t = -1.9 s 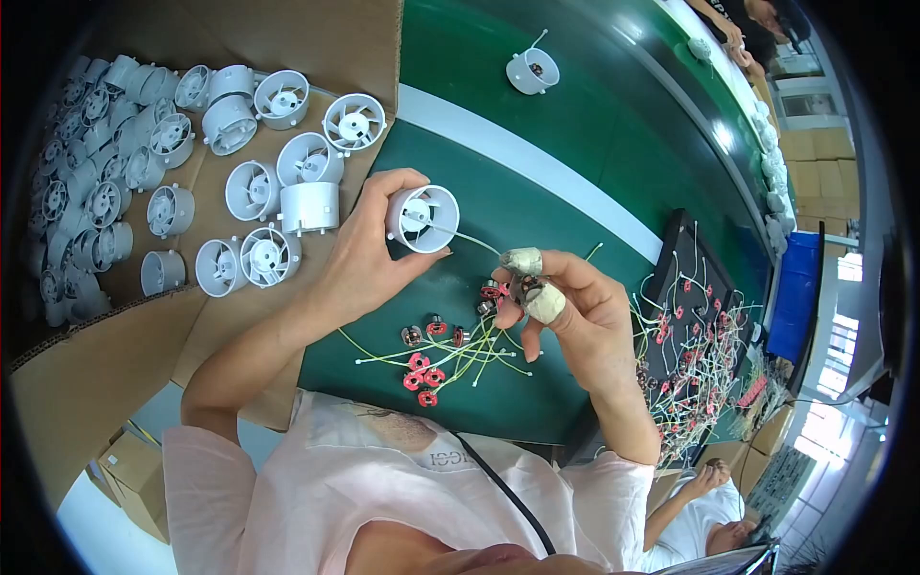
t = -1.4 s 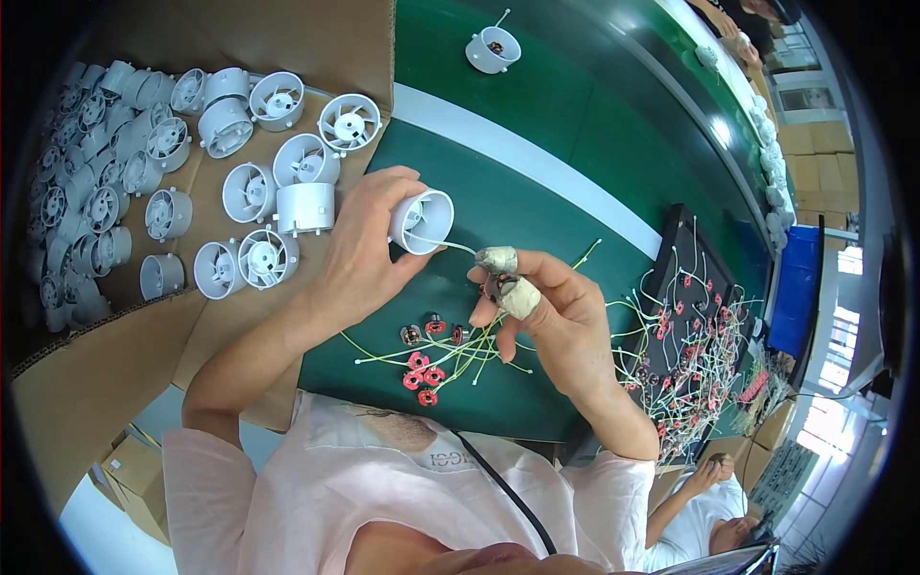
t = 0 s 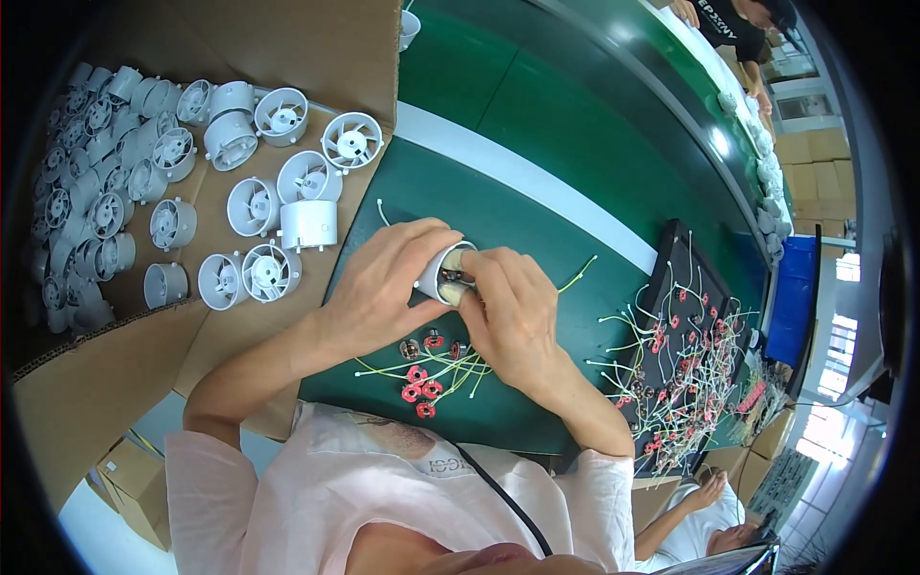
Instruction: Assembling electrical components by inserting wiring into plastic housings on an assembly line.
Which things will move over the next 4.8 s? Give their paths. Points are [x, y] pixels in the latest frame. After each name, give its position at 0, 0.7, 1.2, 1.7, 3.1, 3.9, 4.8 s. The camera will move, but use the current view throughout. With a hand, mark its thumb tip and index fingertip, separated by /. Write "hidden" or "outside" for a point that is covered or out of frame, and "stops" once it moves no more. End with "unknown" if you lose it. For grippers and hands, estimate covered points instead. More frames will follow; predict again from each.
white plastic fan housing: [447, 272] [440, 264] [554, 141] [511, 109] [511, 109] hidden hidden
white plastic fan housing: [309, 180] [309, 180] [369, 211] [434, 248] [425, 248] [425, 260] [431, 262]
red motor coil with wire: [454, 276] [442, 263] [564, 141] [513, 110] [513, 110] hidden hidden
red motor coil with wire: hidden hidden [486, 321] [482, 319] [569, 230] [535, 233] [431, 266]
left hand: [446, 298]/[456, 236] [447, 289]/[449, 229] [385, 193]/[381, 142] [431, 272]/[435, 257] [416, 284]/[446, 213] [438, 309]/[450, 230] [446, 292]/[458, 223]
right hand: [465, 285]/[461, 259] [460, 270]/[463, 250] [567, 146]/[573, 136] [494, 309]/[480, 291] [605, 215]/[560, 216] [562, 221]/[529, 227] [469, 280]/[455, 253]

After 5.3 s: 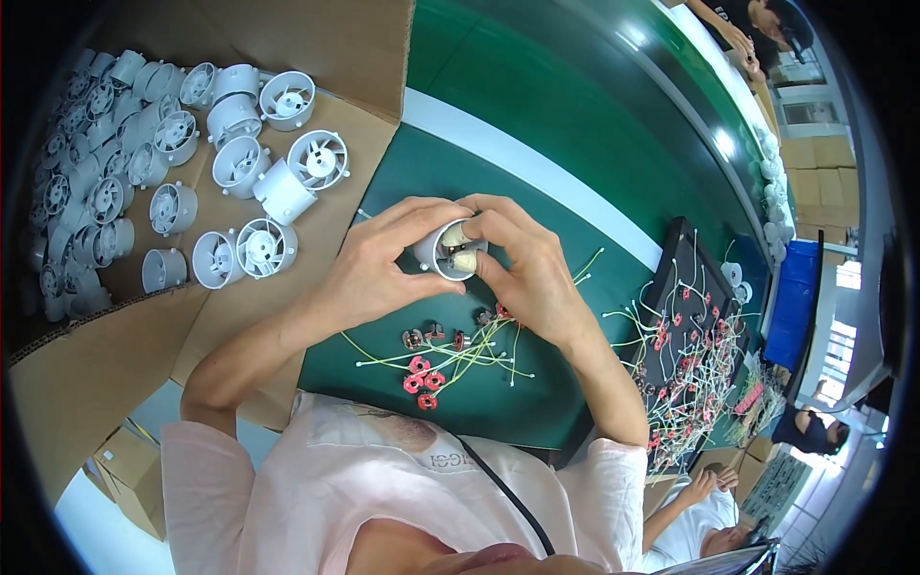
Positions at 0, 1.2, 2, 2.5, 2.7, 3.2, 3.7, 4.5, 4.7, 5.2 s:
white plastic fan housing: [448, 249] outside outside outside outside outside hidden hidden hidden hidden
white plastic fan housing: [318, 160] [435, 201] [450, 226] [459, 231] [446, 236] [441, 233] [439, 232] [439, 244] [439, 225] [444, 242]
red motor coil with wire: [454, 250] [486, 1] [486, 1] [486, 1] [486, 1] hidden hidden hidden hidden hidden
left hand: [453, 284]/[466, 211] [419, 240]/[458, 198] [425, 257]/[470, 230] [431, 258]/[477, 234] [424, 257]/[469, 233] [416, 248]/[458, 221] [413, 249]/[457, 222] [422, 262]/[458, 228] [431, 253]/[458, 210] [434, 274]/[463, 214]
right hand: [474, 261]/[467, 236] [581, 284]/[579, 272] unknown

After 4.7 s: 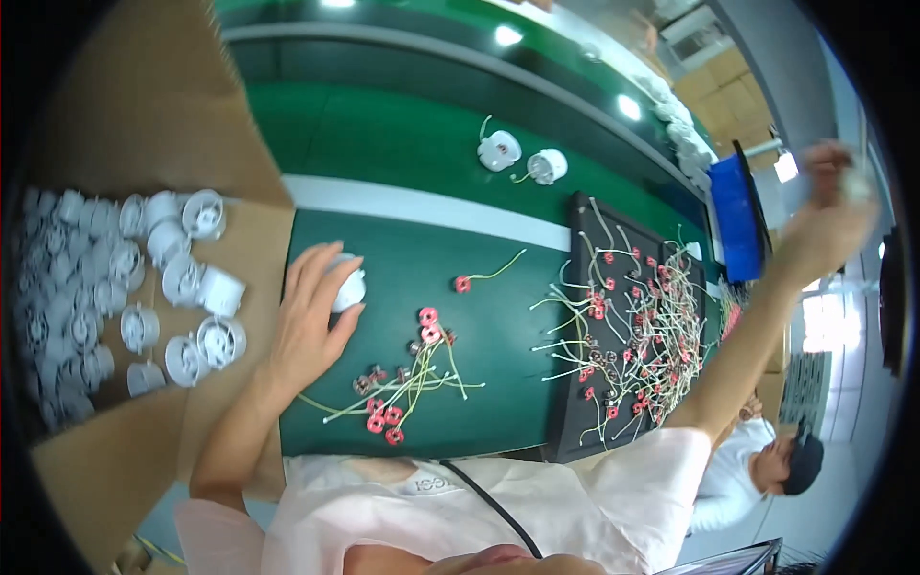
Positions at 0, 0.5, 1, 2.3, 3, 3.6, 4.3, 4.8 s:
white plastic fan housing: [344, 283] [357, 296] [347, 303] [350, 291] [353, 296] [354, 296] [348, 289] [388, 141]
red motor coil with wire: [463, 285] [463, 285] [505, 230] [351, 210] [346, 294] [340, 294] [342, 285] [364, 209]
left hand: [351, 309]/[357, 265] [360, 326]/[362, 267] [368, 336]/[351, 266] [366, 327]/[342, 250] [364, 320]/[338, 259] [363, 320]/[348, 260] [359, 313]/[341, 255] [246, 303]/[223, 257]
right hand: [810, 162]/[804, 148] [464, 293]/[459, 275] [522, 240]/[505, 210] [368, 220]/[361, 184] [373, 306]/[356, 279] [378, 300]/[360, 281] [361, 291]/[356, 272] [466, 189]/[469, 177]

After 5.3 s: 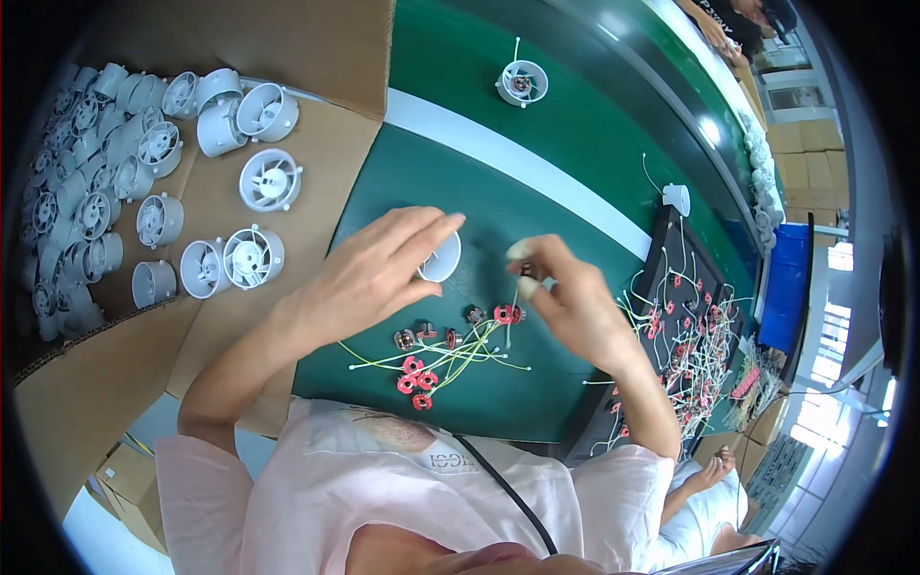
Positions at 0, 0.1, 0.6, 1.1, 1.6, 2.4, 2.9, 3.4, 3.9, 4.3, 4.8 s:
white plastic fan housing: [437, 253] [427, 250] [416, 231] [421, 251] [427, 251] [438, 250] [434, 241] [574, 101] stops
white plastic fan housing: [270, 180] [270, 180] [270, 180] [270, 180] [270, 180] [270, 180] [270, 180] [322, 182] [419, 252] [421, 263] [422, 260]
red motor coil with wire: [529, 270] [555, 271] [603, 252] [554, 240] [499, 246] [427, 249] [429, 238] [496, 142] [546, 77] stops
red motor coil with wire: [502, 313] [502, 313] [502, 313] [502, 313] [502, 313] [502, 313] [502, 313] [502, 313] [568, 300] [601, 303] [551, 296]
left hand: [430, 293]/[456, 222] [426, 293]/[452, 222] [408, 266]/[435, 198] [426, 289]/[440, 214] [432, 294]/[439, 217] [427, 278]/[438, 210] [435, 270]/[436, 200] [343, 206]/[342, 150] [424, 283]/[441, 222] [428, 297]/[444, 230] [420, 301]/[445, 232]
right hand: [520, 285]/[520, 258] [546, 284]/[541, 254] [604, 268]/[599, 232] [560, 251]/[545, 222] [524, 249]/[490, 220] [450, 264]/[441, 237] [443, 248]/[447, 222] [580, 216]/[579, 200] [561, 313]/[567, 289] [604, 317]/[608, 283] [550, 312]/[541, 276]

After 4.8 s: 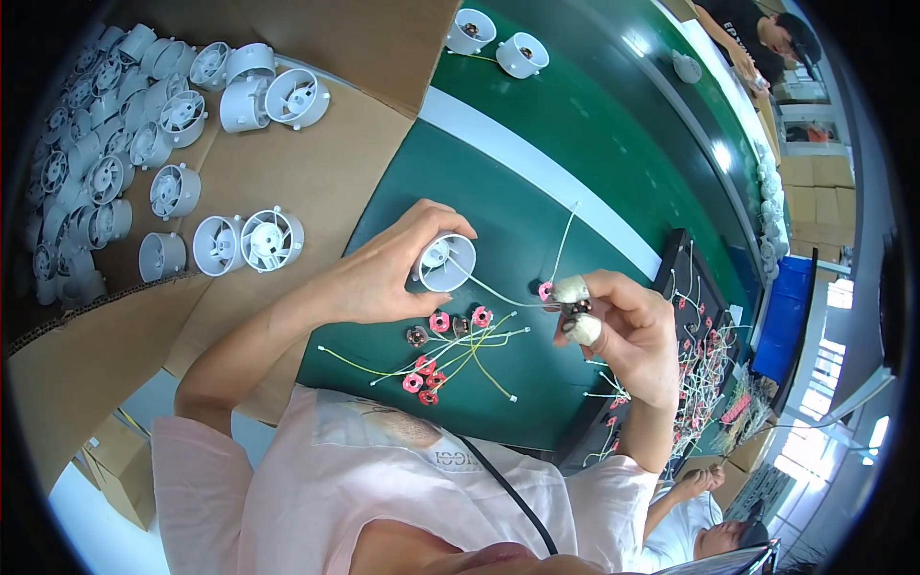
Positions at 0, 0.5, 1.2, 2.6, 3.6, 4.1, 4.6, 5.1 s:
white plastic fan housing: [444, 260] [449, 266] [452, 257] [573, 95] [573, 95] [573, 95] hidden hidden
white plastic fan housing: [298, 98] [298, 98] [298, 98] [318, 111] [439, 231] [436, 215] [451, 252] [451, 251]
red motor coil with wire: [575, 309] [555, 250] [454, 258] hidden hidden hidden hidden hidden
red motor coil with wire: [546, 290] [546, 290] [546, 290] [546, 290] [590, 247] [565, 254] [483, 260] [459, 256]
left hand: [436, 300]/[469, 234] [442, 310]/[468, 240] [450, 288]/[464, 212] [327, 146]/[316, 118] [447, 275]/[451, 195] [438, 263]/[444, 173] [455, 276]/[463, 203] [444, 284]/[465, 217]
right hand: [567, 324]/[561, 288] [541, 271]/[535, 236] [474, 275]/[470, 245] [595, 188]/[595, 170] [605, 264]/[597, 225] [571, 275]/[575, 236] [475, 275]/[482, 246] [467, 277]/[470, 248]

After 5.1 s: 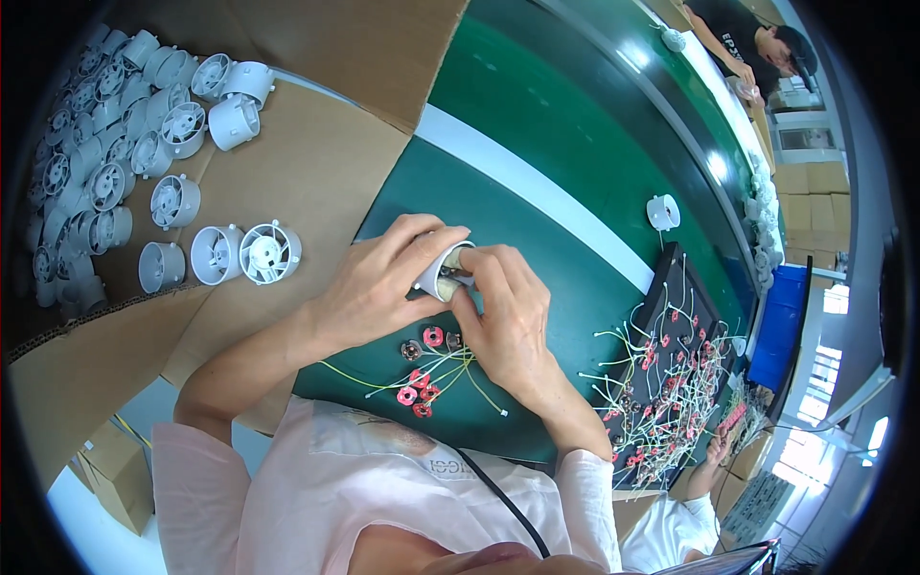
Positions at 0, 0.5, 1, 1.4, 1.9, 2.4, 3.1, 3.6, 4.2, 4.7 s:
white plastic fan housing: [444, 269] [450, 263] [496, 172] [582, 103] [582, 103] [582, 103] [582, 103] [582, 103] hidden hidden
white plastic fan housing: [269, 253] [269, 253] [269, 253] [362, 256] [434, 257] [427, 240] [432, 265] [429, 278] [433, 272] [439, 282]
red motor coil with wire: [453, 272] [447, 260] [511, 168] hidden hidden hidden hidden hidden hidden hidden
red motor coil with wire: [474, 330] [474, 330] [474, 330] [474, 330] [468, 334] [571, 293] [585, 284] [538, 248] [532, 271] [446, 290]
left hand: [438, 299]/[458, 234] [449, 289]/[462, 224] [400, 255]/[411, 172] [366, 282]/[378, 224] [418, 281]/[448, 225] [399, 249]/[438, 192] [424, 314]/[453, 236] [425, 322]/[456, 252] [436, 317]/[455, 241] [436, 307]/[454, 241]
right hand: [460, 292]/[462, 265] [456, 273]/[463, 250] [511, 180]/[513, 163] [515, 268]/[512, 246] [468, 340]/[472, 318] [555, 306]/[555, 278] [614, 297]/[570, 259] [562, 254]/[524, 230] [531, 280]/[530, 247] [459, 298]/[459, 271]

